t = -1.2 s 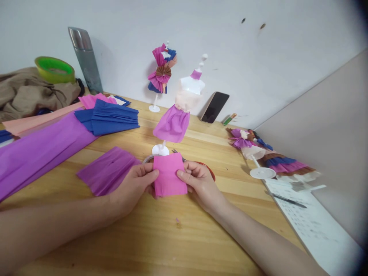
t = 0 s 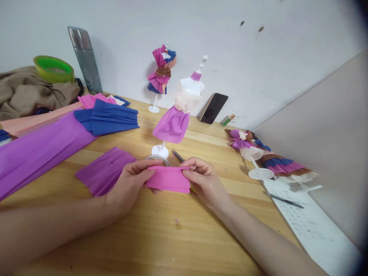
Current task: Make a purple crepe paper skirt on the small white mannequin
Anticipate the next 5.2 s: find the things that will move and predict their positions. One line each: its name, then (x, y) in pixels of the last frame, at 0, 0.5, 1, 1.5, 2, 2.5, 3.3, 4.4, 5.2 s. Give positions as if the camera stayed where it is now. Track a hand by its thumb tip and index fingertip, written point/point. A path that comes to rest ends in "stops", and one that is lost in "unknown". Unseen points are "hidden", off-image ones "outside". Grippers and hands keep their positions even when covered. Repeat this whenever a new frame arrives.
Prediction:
pink crepe paper piece: (168, 179) (170, 176) (166, 180) (170, 172) (162, 183) (162, 183) (163, 185) stops
red and yellow scissors: (183, 160) (183, 160) (183, 160) (183, 160) (183, 160) (183, 160) (183, 160) (188, 166) (202, 166)
left hand: (157, 173)/(160, 169) (154, 165)/(159, 171) (163, 175)/(158, 183) (154, 166)/(161, 179) (167, 180)/(160, 195) (165, 178)/(160, 197) (166, 182)/(162, 194) (165, 180)/(160, 191) (166, 183)/(161, 190)
right hand: (178, 175)/(178, 174) (178, 177)/(178, 175) (172, 179)/(173, 178) (177, 171)/(178, 178) (169, 181)/(170, 187) (165, 183)/(171, 188) (166, 181)/(171, 189) (198, 183)/(187, 165) (203, 189)/(195, 175)

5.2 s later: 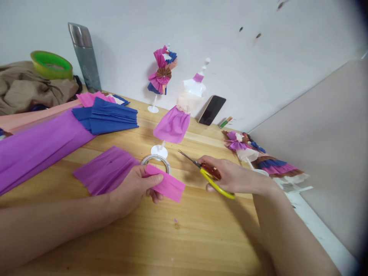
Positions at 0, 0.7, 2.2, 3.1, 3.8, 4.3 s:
pink crepe paper piece: (166, 183) (168, 187) (165, 190) (164, 193) (165, 194) (165, 190)
red and yellow scissors: (201, 166) (194, 175) (185, 178) (181, 179) (183, 180) (185, 178)
left hand: (167, 182)/(161, 190) (168, 190)/(168, 195) (168, 189)/(155, 197) (168, 194)/(160, 196) (171, 185)/(159, 199) (173, 193)/(164, 197)
right hand: (201, 189)/(194, 176) (196, 197)/(189, 191) (166, 200)/(172, 182) (163, 199)/(171, 186) (163, 200)/(171, 184) (164, 195)/(172, 180)

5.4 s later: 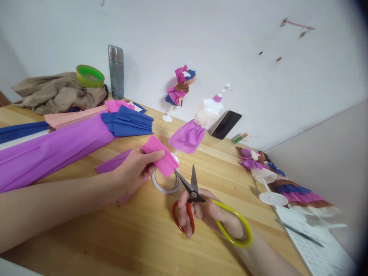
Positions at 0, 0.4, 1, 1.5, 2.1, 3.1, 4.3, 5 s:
pink crepe paper piece: (161, 156) (160, 157) (159, 157) (165, 165) (166, 167) (165, 165) (169, 175) (167, 172)
red and yellow scissors: (194, 195) (196, 192) (195, 191) (191, 192) (190, 194) (189, 195) (188, 195) (186, 193)
left hand: (164, 156)/(150, 164) (163, 156)/(150, 164) (162, 156)/(150, 162) (169, 164)/(154, 174) (169, 169)/(156, 175) (169, 168)/(155, 173) (173, 177)/(160, 185) (171, 175)/(160, 181)
right hand: (205, 204)/(177, 211) (206, 200)/(180, 207) (204, 199)/(179, 207) (200, 194)/(176, 207) (200, 195)/(174, 214) (199, 198)/(180, 221) (195, 200)/(175, 217) (192, 200)/(175, 214)

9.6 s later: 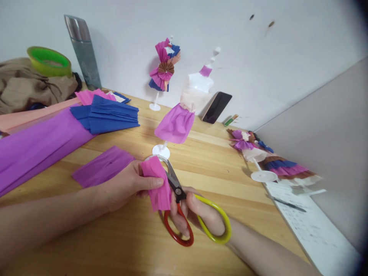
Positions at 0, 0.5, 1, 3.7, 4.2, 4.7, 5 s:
left hand: (163, 186)/(155, 194) (166, 186)/(156, 195) (165, 190)/(162, 193) (163, 174)/(164, 180) (164, 174)/(157, 185) stops
right hand: (185, 195)/(170, 217) (185, 195)/(173, 224) (182, 196)/(171, 218) (182, 200)/(169, 219) (183, 206)/(170, 223) (185, 196)/(170, 219) (182, 197)/(172, 219)

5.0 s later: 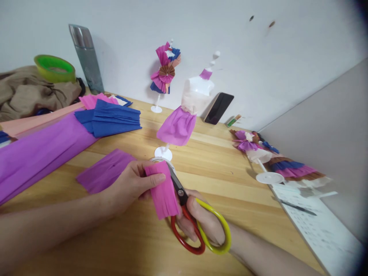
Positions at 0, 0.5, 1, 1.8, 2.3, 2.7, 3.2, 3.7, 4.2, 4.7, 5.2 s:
pink crepe paper piece: (162, 189) (163, 195) (162, 193) (116, 201) (136, 169) (168, 188) (170, 190) (135, 181) (139, 182) stops
narrow pink crepe paper strip: hidden hidden hidden hidden hidden hidden hidden (188, 169) (196, 143) (190, 140) (191, 140)
red and yellow scissors: (181, 194) (182, 194) (209, 189) (199, 165) (197, 161) stops
small purple crepe paper sheet: (106, 172) (106, 172) (106, 172) (114, 156) (112, 168) (109, 147) stops
left hand: (166, 180)/(157, 190) (169, 186)/(161, 197) (166, 182)/(158, 192) (122, 205)/(112, 202) (142, 169)/(134, 173) (168, 181)/(162, 188) (168, 192)/(161, 192) (130, 166)/(132, 154) (189, 150)/(178, 157) (180, 144)/(178, 148) (175, 141)/(178, 137)
right hand: (185, 200)/(176, 223) (188, 201)/(173, 221) (192, 217)/(199, 205) (193, 177)/(200, 170) (194, 169)/(191, 169) (169, 199)/(172, 191) (169, 193)/(178, 196) (179, 183)/(188, 182) (198, 155)/(204, 159) (196, 145)/(199, 151) (205, 145)/(203, 145)

